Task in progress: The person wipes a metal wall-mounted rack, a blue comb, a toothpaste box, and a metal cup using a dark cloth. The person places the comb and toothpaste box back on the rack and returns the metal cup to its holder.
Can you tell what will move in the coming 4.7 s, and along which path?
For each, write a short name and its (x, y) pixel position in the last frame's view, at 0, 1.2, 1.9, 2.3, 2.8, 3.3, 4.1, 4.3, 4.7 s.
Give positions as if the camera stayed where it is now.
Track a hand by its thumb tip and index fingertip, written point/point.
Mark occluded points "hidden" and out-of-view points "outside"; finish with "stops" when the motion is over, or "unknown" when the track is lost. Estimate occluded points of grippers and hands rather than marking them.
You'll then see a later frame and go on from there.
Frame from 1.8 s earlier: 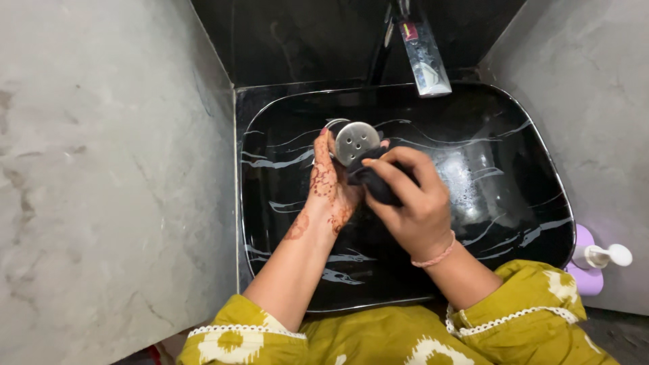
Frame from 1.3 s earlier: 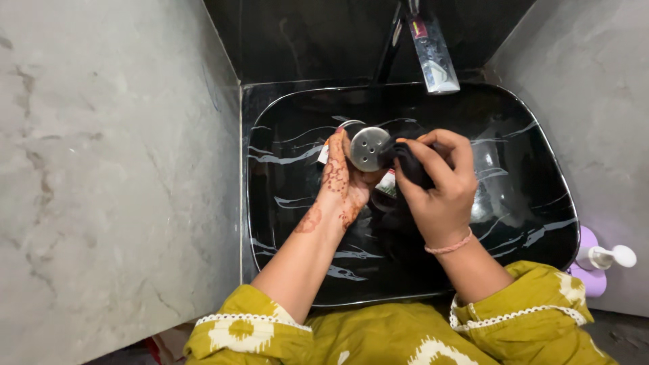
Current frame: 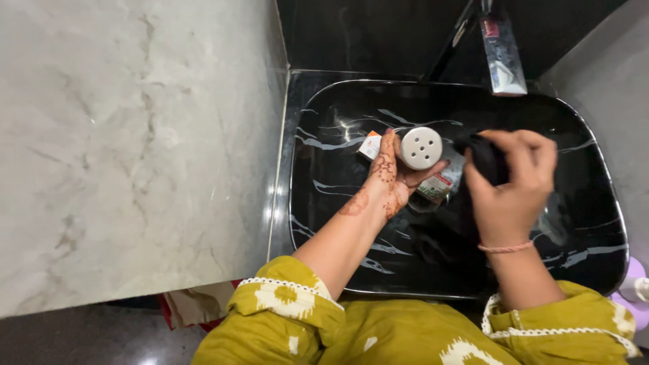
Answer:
metal cup: (417, 148) (429, 146) (411, 142) (414, 148) (416, 131) (416, 136) (417, 137) (427, 149) (427, 149)
dark cloth: (481, 167) (447, 176) (422, 191) (453, 191) stops
left hand: (390, 127)/(414, 137) (404, 130)/(418, 147) (387, 121)/(408, 134) (400, 125)/(413, 140) (421, 126)/(394, 123) (427, 130)/(390, 114) (415, 126)/(406, 128) (424, 133)/(418, 143) (427, 131)/(430, 141)
right hand: (471, 153)/(489, 138) (437, 185)/(438, 159) (413, 201)/(411, 176) (455, 163)/(462, 148) (438, 180)/(444, 157) (442, 174)/(451, 159) (441, 179)/(445, 159) (449, 170)/(456, 153) (445, 175)/(452, 157)

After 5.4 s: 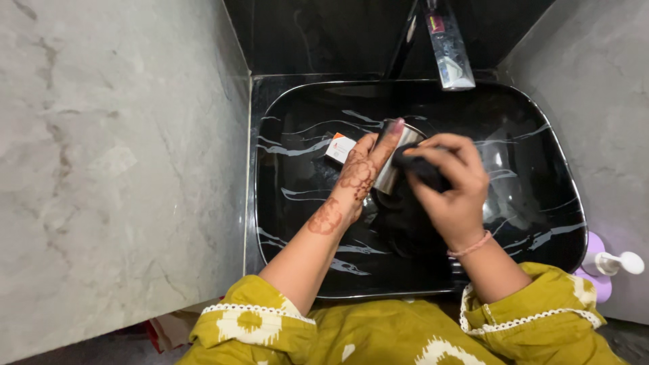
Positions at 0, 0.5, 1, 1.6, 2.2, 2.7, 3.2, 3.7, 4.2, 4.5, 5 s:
metal cup: (396, 156) (387, 140) (378, 137) (401, 156) (398, 160) (380, 144) (396, 160) (389, 151) (382, 154) (386, 156) (372, 156)
dark cloth: (418, 185) (400, 189) (396, 190) (434, 175) (430, 180) (403, 193) (428, 181) (423, 179) (409, 187) (422, 178) (409, 191)
left hand: (393, 128)/(402, 143) (368, 111)/(389, 126) (368, 113)/(388, 123) (380, 122)/(408, 138) (399, 127)/(408, 141) (356, 110)/(387, 126) (387, 123)/(408, 140) (365, 116)/(392, 132) (358, 112)/(391, 136) (369, 114)/(395, 134) (341, 104)/(383, 132)
right hand: (412, 172)/(413, 153) (395, 191)/(391, 169) (392, 196)/(388, 174) (429, 155)/(437, 139) (424, 160)/(431, 145) (394, 199)/(390, 179) (423, 157)/(430, 143) (411, 170)/(417, 154) (398, 191)/(399, 172) (410, 172)/(418, 154) (397, 196)/(399, 176)

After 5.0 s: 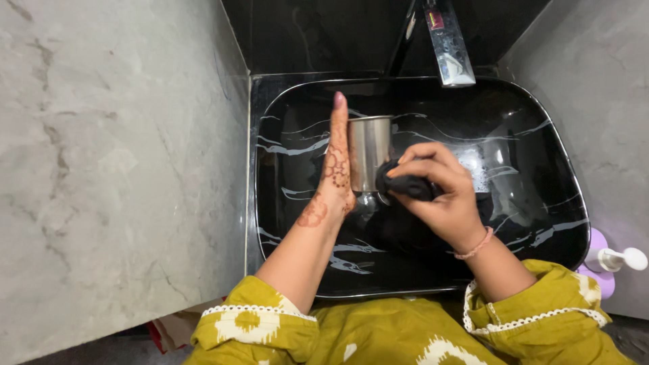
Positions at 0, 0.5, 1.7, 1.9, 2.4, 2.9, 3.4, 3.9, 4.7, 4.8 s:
metal cup: (369, 153) (388, 157) (394, 150) (392, 148) (393, 152) (403, 176) (410, 158) (407, 158) (396, 173) (391, 174)
dark cloth: (406, 188) (418, 181) (424, 180) (417, 180) (420, 188) (407, 223) (423, 231) (413, 229) (411, 233) (409, 233)
left hand: (336, 101)/(379, 129) (354, 113)/(390, 125) (396, 179)/(413, 125) (394, 179)/(405, 127) (381, 177)/(404, 129) (387, 174)/(414, 153) (392, 176)/(421, 118) (403, 127)/(400, 120) (391, 135)/(394, 138) (384, 137)/(389, 141)
right hand: (394, 193)/(395, 173) (420, 155)/(429, 142) (433, 147)/(453, 135) (418, 174)/(427, 149) (414, 190)/(423, 161) (391, 220)/(394, 181) (440, 169)/(414, 170) (405, 199)/(404, 166) (390, 210)/(386, 189) (387, 211)/(389, 185)

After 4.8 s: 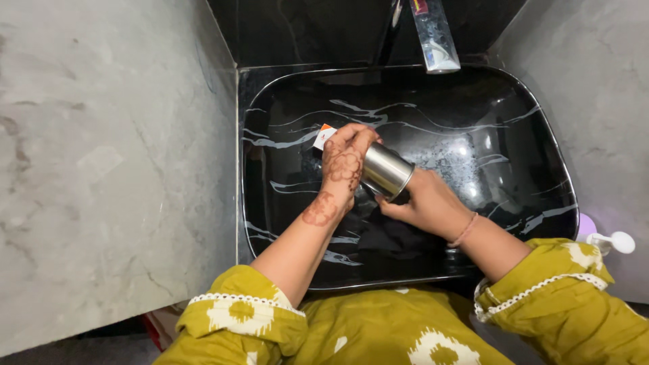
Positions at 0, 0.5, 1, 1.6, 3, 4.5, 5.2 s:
metal cup: (382, 169) (391, 165) (386, 169) (374, 174) (378, 176) (354, 162) (357, 161)
dark cloth: (402, 228) (409, 225) (401, 226) (394, 229) (392, 235) (405, 246) (404, 239)
left hand: (374, 132)/(379, 136) (392, 134)/(390, 135) (380, 136)/(379, 143) (363, 135)/(366, 143) (377, 133)/(374, 142) (433, 232)/(437, 165) (447, 214)/(454, 138)
right hand: (380, 206)/(380, 181) (395, 198)/(390, 175) (386, 202)/(382, 182) (384, 206)/(385, 182) (374, 215)/(377, 189) (380, 207)/(371, 165) (376, 203)/(377, 171)

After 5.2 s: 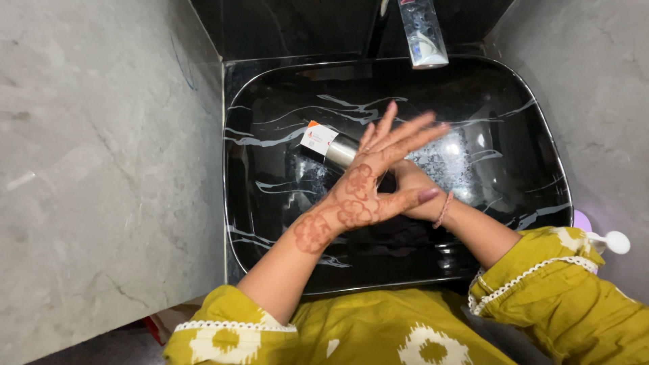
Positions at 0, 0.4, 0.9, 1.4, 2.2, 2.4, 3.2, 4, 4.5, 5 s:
metal cup: (347, 153) (358, 161) (360, 162) (360, 159) (373, 140) (371, 148) (318, 117) (360, 139) (372, 141) (350, 134)
dark cloth: (396, 233) (394, 225) (394, 219) (393, 230) (391, 220) (390, 221) (414, 148) (401, 173) (390, 200) (384, 194)
left hand: (438, 210)/(445, 131) (383, 337)/(471, 283) (406, 309)/(463, 295) (368, 193)/(372, 180) (370, 105)/(367, 107) (368, 109)/(364, 109) (283, 85)/(313, 88) (337, 100)/(348, 104) (357, 105)/(360, 102) (323, 92)/(334, 93)
right hand: (366, 196)/(368, 164) (369, 198)/(369, 186) (371, 200)/(370, 186) (368, 203)/(367, 186) (374, 182)/(363, 158) (363, 197)/(356, 162) (402, 155)/(426, 112) (385, 165)/(396, 132) (393, 155)/(416, 128) (384, 161)/(406, 131)

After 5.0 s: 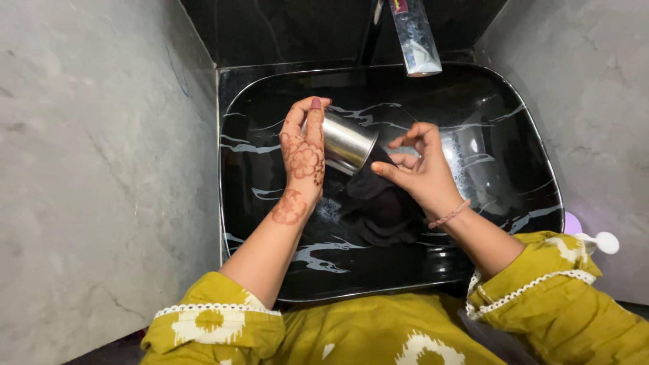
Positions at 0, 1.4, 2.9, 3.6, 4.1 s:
metal cup: (345, 143) (365, 149) (340, 167) (364, 169) (348, 149)
dark cloth: (379, 201) (401, 226) (383, 198) (399, 217) (387, 204)
left hand: (318, 103)/(328, 104) (348, 118)/(349, 114) (323, 99)/(348, 125) (365, 141)/(361, 146) (336, 98)/(336, 75)
right hand: (379, 169)/(399, 140) (382, 163)/(376, 150) (374, 183)/(367, 166) (378, 179)/(367, 161) (378, 168)/(374, 144)

